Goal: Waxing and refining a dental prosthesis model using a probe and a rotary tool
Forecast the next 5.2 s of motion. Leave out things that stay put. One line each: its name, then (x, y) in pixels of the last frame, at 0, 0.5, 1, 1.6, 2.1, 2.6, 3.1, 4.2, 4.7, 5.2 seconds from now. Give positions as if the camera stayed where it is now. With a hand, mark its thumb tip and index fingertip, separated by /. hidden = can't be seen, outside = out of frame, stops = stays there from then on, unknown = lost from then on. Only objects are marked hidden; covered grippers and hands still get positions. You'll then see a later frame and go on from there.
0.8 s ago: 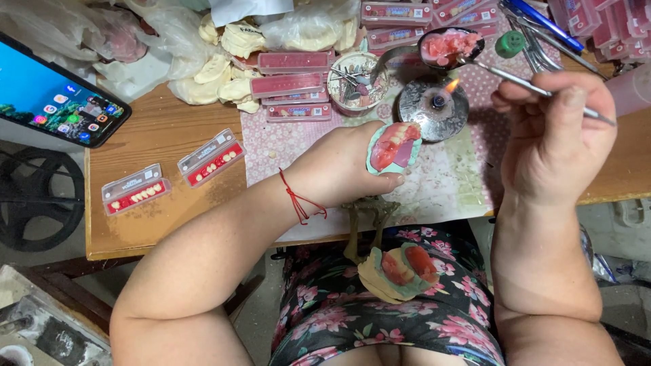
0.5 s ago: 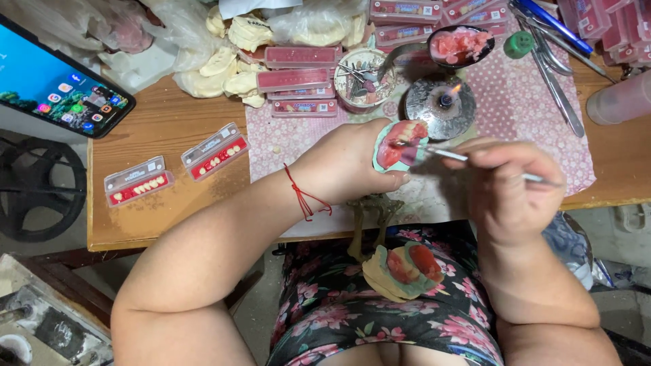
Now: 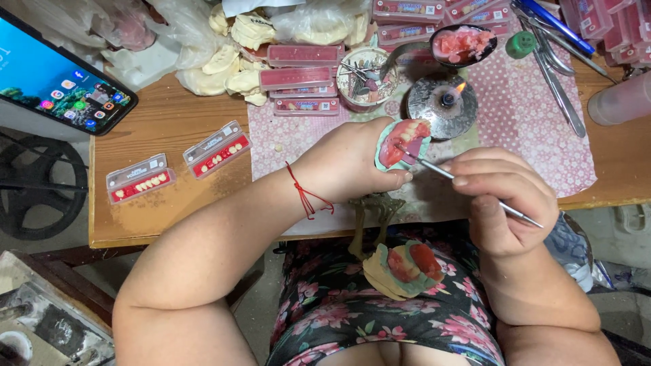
metal wax modelling probe: (470, 186) (480, 178) (474, 168) (474, 176) (554, 88) (544, 86) (473, 173) (462, 187) (496, 179) (558, 87)
right hand: (480, 194)/(458, 185) (489, 189)/(465, 177) (488, 174)/(458, 169) (487, 190)/(459, 174) (575, 83)/(546, 75) (569, 78)/(541, 75) (492, 182)/(467, 170) (473, 200)/(451, 183) (507, 182)/(486, 169) (571, 83)/(554, 74)

